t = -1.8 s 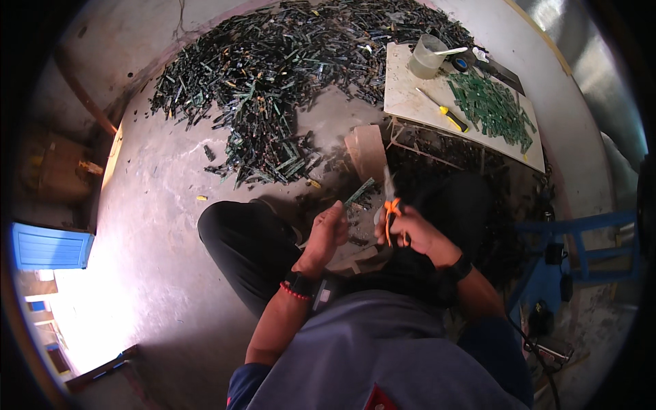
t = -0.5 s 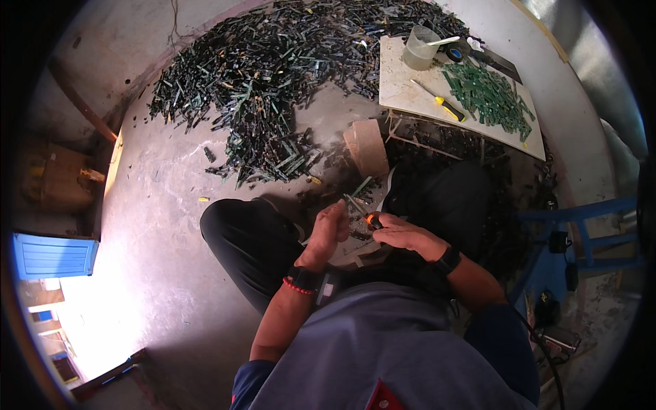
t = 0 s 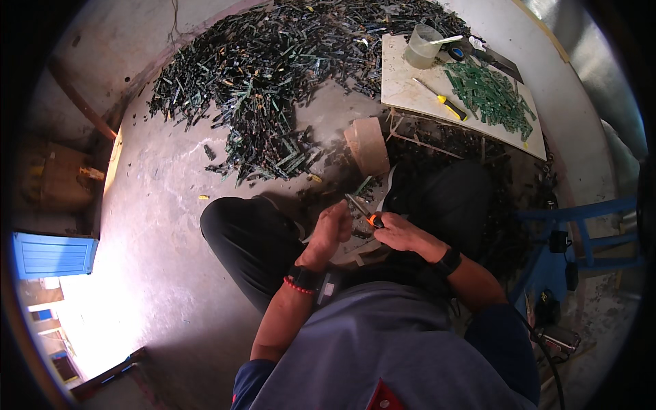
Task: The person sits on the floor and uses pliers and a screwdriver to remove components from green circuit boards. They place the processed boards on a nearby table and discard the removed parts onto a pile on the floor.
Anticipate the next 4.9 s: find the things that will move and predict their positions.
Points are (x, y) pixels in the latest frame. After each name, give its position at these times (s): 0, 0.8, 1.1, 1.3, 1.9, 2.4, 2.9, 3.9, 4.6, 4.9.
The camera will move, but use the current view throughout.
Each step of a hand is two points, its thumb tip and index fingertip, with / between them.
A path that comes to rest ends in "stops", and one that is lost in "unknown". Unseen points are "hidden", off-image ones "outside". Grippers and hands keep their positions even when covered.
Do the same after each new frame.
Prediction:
green circuit board strip: (358, 192) (359, 190) (363, 184) (366, 177) (381, 111) (390, 103) (390, 103) (394, 103) (389, 99) (385, 98)
orange and black pliers: (374, 219) (375, 221) (390, 213) (392, 211) (435, 106) (436, 100) stops
pale green toothbrush: (439, 42) (439, 42) (439, 42) (439, 42) (439, 42) (439, 41) (453, 53) (449, 50) (446, 45) (414, 98)
left hand: (344, 200)/(341, 218) (343, 200)/(344, 215) (345, 198)/(347, 215) (346, 191)/(349, 207) (360, 122)/(363, 137) (372, 114)/(373, 127) (374, 117)/(372, 129) (381, 112)/(380, 129) (376, 108)/(376, 125) (373, 108)/(374, 124)
right hand: (378, 234)/(375, 231) (379, 234)/(377, 232) (395, 228)/(392, 225) (399, 224)/(397, 220) (436, 116)/(440, 101) (447, 47)/(456, 46) (466, 70)/(468, 69) (463, 82)/(464, 81) (459, 78)/(454, 85) (440, 110)/(441, 115)

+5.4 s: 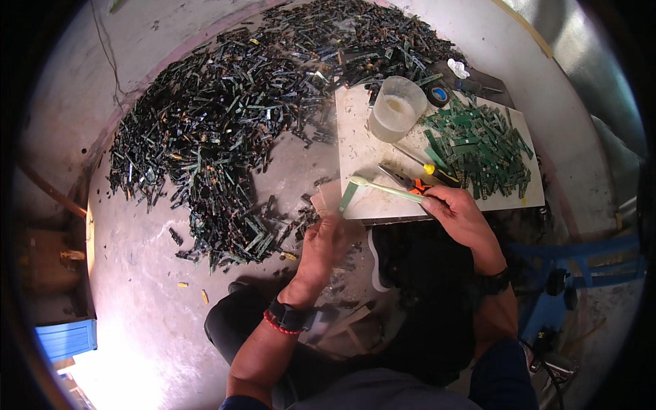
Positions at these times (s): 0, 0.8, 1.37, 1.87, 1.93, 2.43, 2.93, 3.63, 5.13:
pale green toothbrush: (396, 192) (397, 193) (398, 196) (390, 207) (388, 210) (411, 188) (395, 195) (410, 181) (385, 197)
right hand: (426, 202)/(423, 196) (426, 203)/(426, 199) (428, 201)/(428, 203) (424, 208)/(426, 209) (424, 207)/(425, 208) (439, 198)/(441, 200) (424, 203)/(425, 203) (435, 192)/(437, 195) (423, 202)/(424, 199)

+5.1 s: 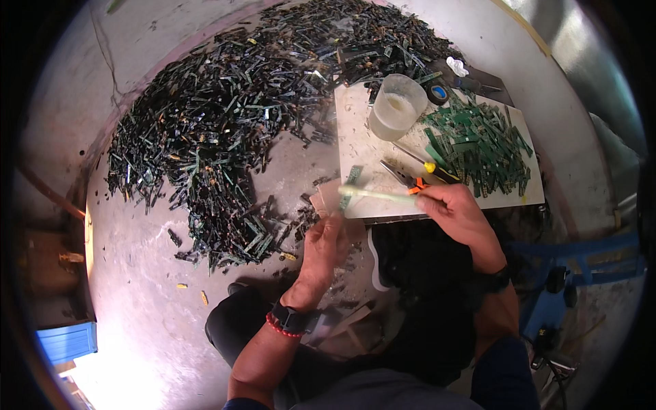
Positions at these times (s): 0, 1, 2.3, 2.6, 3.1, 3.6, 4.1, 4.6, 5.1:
green circuit board strip: (348, 189) (345, 180) (365, 207) (353, 193) (347, 189) (344, 190) (349, 191) stops
pale green toothbrush: (385, 197) (321, 193) (395, 145) (398, 176) (404, 177) (388, 197) (395, 195) (400, 191) (410, 179)
left hand: (336, 214)/(341, 234) (333, 215)/(347, 231) (333, 215)/(343, 239) (320, 207)/(336, 230) (320, 207)/(335, 228) (319, 208)/(336, 225) (323, 207)/(337, 225) (323, 207)/(337, 223) (331, 209)/(336, 224)
right hand: (424, 201)/(425, 198) (341, 222)/(346, 212) (411, 175)/(409, 172) (429, 186)/(426, 195) (426, 192)/(434, 198) (418, 202)/(432, 207) (423, 201)/(432, 209) (427, 197)/(440, 207) (432, 192)/(444, 201)

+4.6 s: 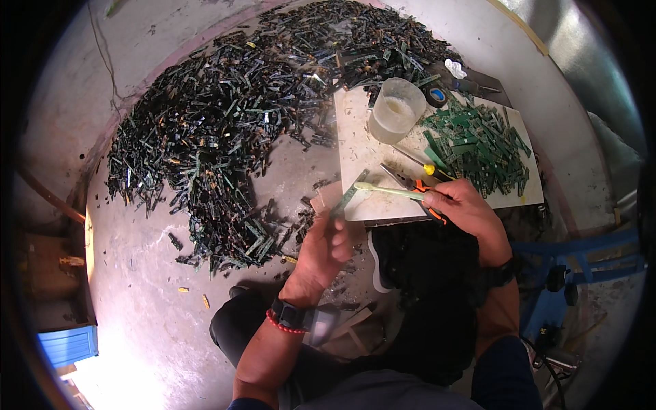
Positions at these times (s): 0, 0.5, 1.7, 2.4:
pale green toothbrush: (400, 193) (410, 181) (398, 182) (438, 122)
right hand: (427, 198)/(440, 207) (432, 193)/(444, 202) (420, 193)/(431, 202) (461, 136)/(458, 128)

